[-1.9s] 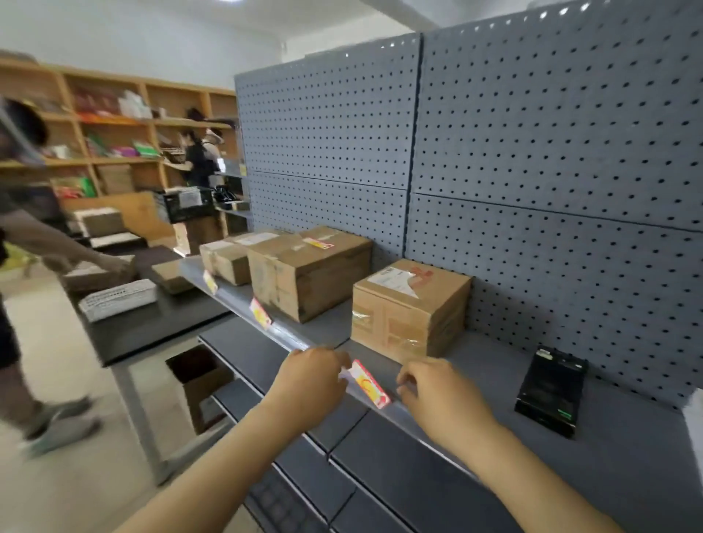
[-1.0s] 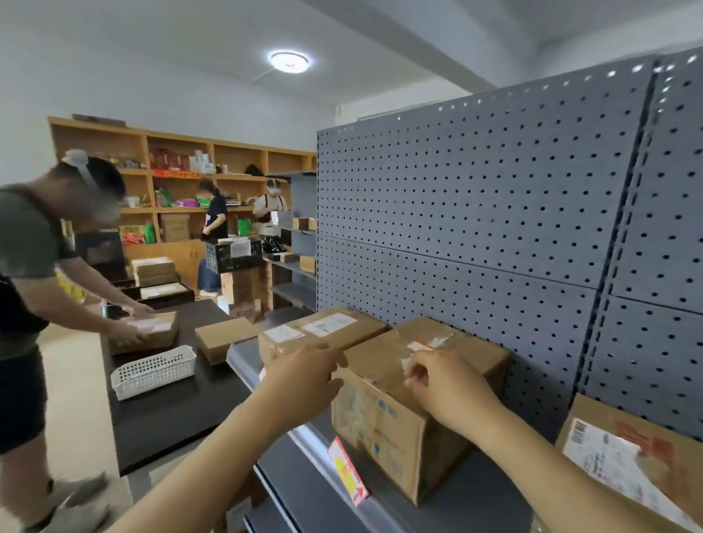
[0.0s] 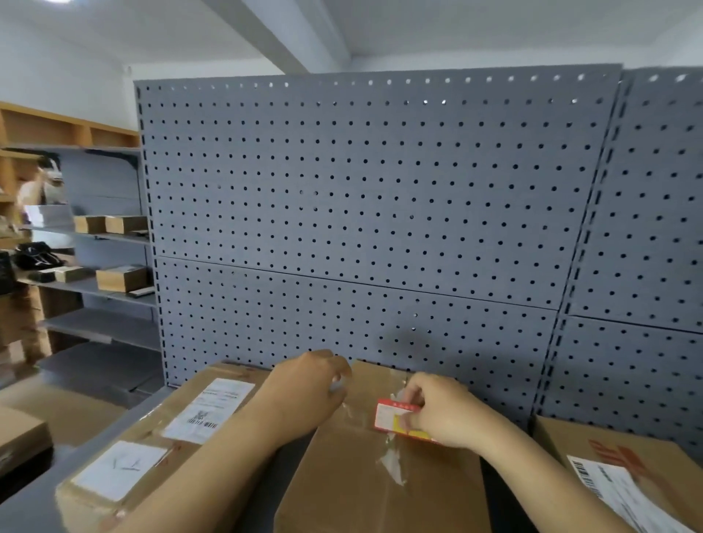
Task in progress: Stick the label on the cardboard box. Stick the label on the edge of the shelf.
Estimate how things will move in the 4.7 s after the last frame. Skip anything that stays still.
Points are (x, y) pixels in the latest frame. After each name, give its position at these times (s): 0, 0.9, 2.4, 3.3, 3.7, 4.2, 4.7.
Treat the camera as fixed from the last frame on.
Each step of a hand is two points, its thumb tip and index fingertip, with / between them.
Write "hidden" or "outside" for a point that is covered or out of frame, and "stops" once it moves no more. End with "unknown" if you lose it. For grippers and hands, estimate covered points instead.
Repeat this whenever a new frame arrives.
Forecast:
red and yellow label marked F: (402, 420) (673, 519) hidden hidden hidden hidden hidden
left hand: (349, 378)/(356, 367) (580, 468)/(578, 447) unknown
right hand: (397, 418)/(398, 402) outside/(688, 500) unknown

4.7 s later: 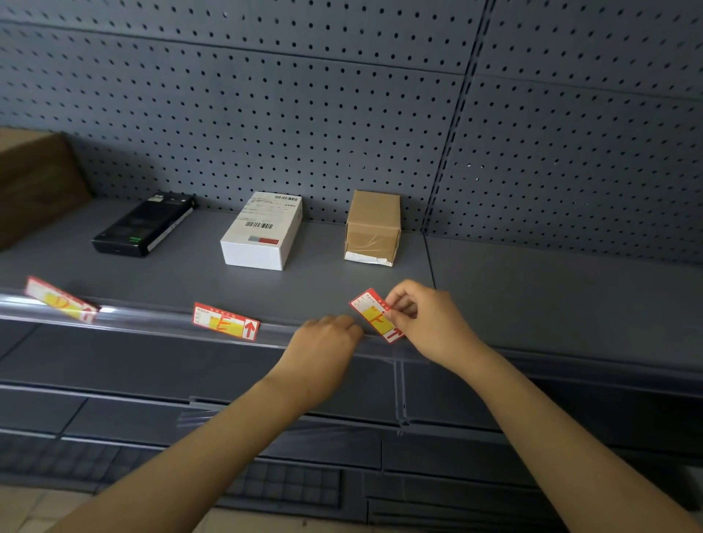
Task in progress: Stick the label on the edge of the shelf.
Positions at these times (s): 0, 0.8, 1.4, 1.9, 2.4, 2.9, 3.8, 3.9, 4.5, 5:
red and yellow label marked F: (378, 315) (371, 311) (366, 338) (363, 346) (362, 349) (365, 350) (380, 350) stops
red and yellow label marked E: (226, 322) (226, 322) (226, 322) (226, 322) (226, 322) (226, 322) (226, 322) (226, 322) (233, 324) (237, 334)
left hand: (344, 341)/(365, 323) (350, 336)/(367, 330) (341, 316)/(353, 305) (341, 322)/(349, 322) (338, 337)/(350, 324) (326, 356)/(331, 352) (235, 364)/(249, 342) (223, 350)/(235, 327) (185, 315)/(203, 291) (152, 368)/(165, 353)
right hand: (387, 311)/(386, 306) (381, 313)/(381, 304) (377, 329)/(365, 323) (388, 348)/(388, 343) (390, 356)/(384, 352) (389, 348)/(380, 347) (319, 341)/(314, 331) (298, 341)/(294, 329) (231, 323)/(233, 312) (235, 325)/(232, 319)

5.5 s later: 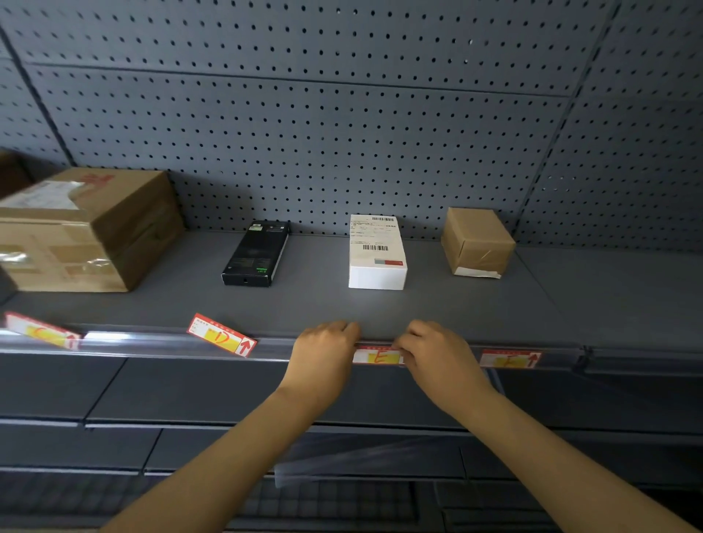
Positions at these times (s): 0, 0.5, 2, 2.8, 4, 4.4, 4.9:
red and yellow label marked E: (378, 355) (400, 356) (400, 356) (400, 356) hidden hidden hidden
red and yellow label marked D: (222, 335) (222, 335) (217, 346) (208, 349) (192, 350) stops
red and yellow label marked C: (43, 331) (43, 331) (43, 331) (43, 331) (49, 332) (33, 343) (32, 344)
left hand: (337, 375)/(344, 360) (239, 371)/(242, 356) (161, 386)/(172, 364) (155, 389)/(172, 369) outside outside outside
right hand: (403, 359)/(397, 353) (308, 347)/(303, 340) (246, 342)/(234, 337) (230, 345)/(224, 333) (49, 331)/(51, 324) (38, 334)/(34, 330) (47, 352)/(32, 347)

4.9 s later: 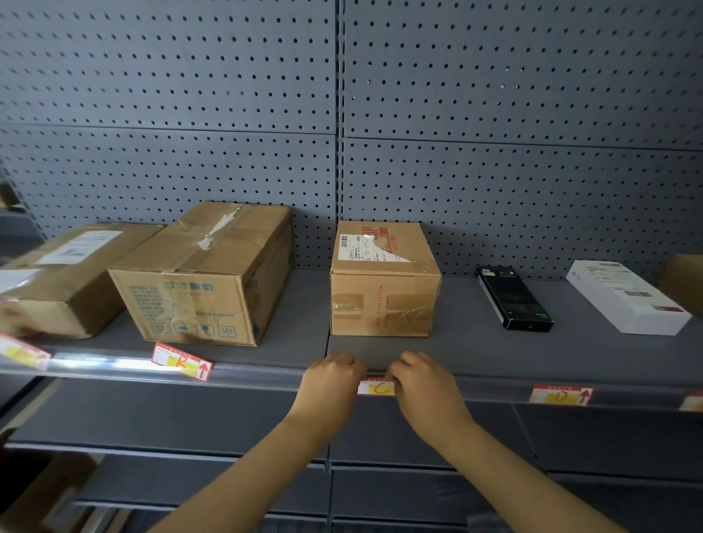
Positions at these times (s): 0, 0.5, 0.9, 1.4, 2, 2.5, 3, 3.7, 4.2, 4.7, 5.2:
red and yellow label marked B: (181, 362) (181, 362) (181, 362) (193, 363) (198, 371) (197, 376) (187, 374) (181, 374) stops
red and yellow label marked A: (23, 352) (23, 352) (23, 352) (23, 352) (23, 352) (23, 352) (23, 352) (24, 357) (14, 361) (13, 364) (6, 364)
left hand: (327, 429)/(348, 408) (318, 373)/(331, 372) (228, 359)/(241, 357) (104, 398)/(115, 379) (145, 366)/(155, 363) (151, 356)/(168, 358) (129, 362)/(156, 353) outside outside outside outside/(10, 345)
right hand: (407, 395)/(394, 390) (419, 383)/(405, 379) (308, 371)/(292, 372) (194, 359)/(190, 356) (197, 357)/(192, 357) (210, 368)/(198, 358) (202, 386)/(185, 366) (37, 355)/(36, 349) (24, 351)/(25, 347) stops

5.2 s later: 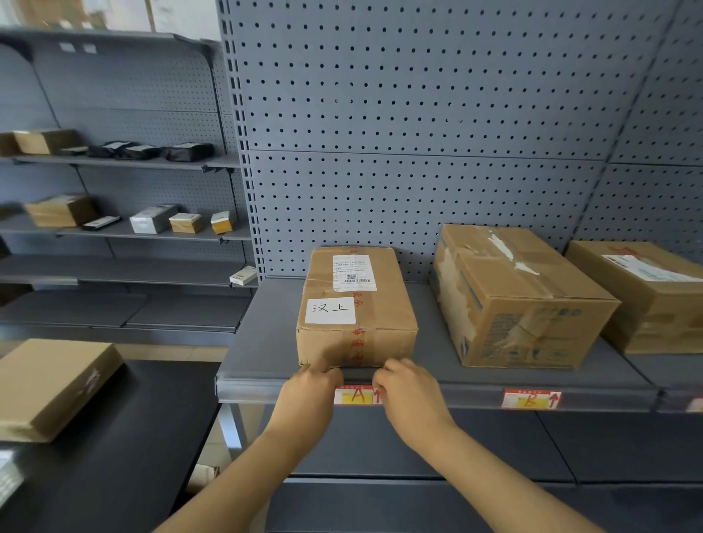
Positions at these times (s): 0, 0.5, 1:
left hand: (335, 381)/(343, 375) (331, 392)/(338, 384) (319, 380)/(334, 372)
right hand: (379, 382)/(372, 379) (381, 380)/(371, 378) (399, 387)/(385, 382)

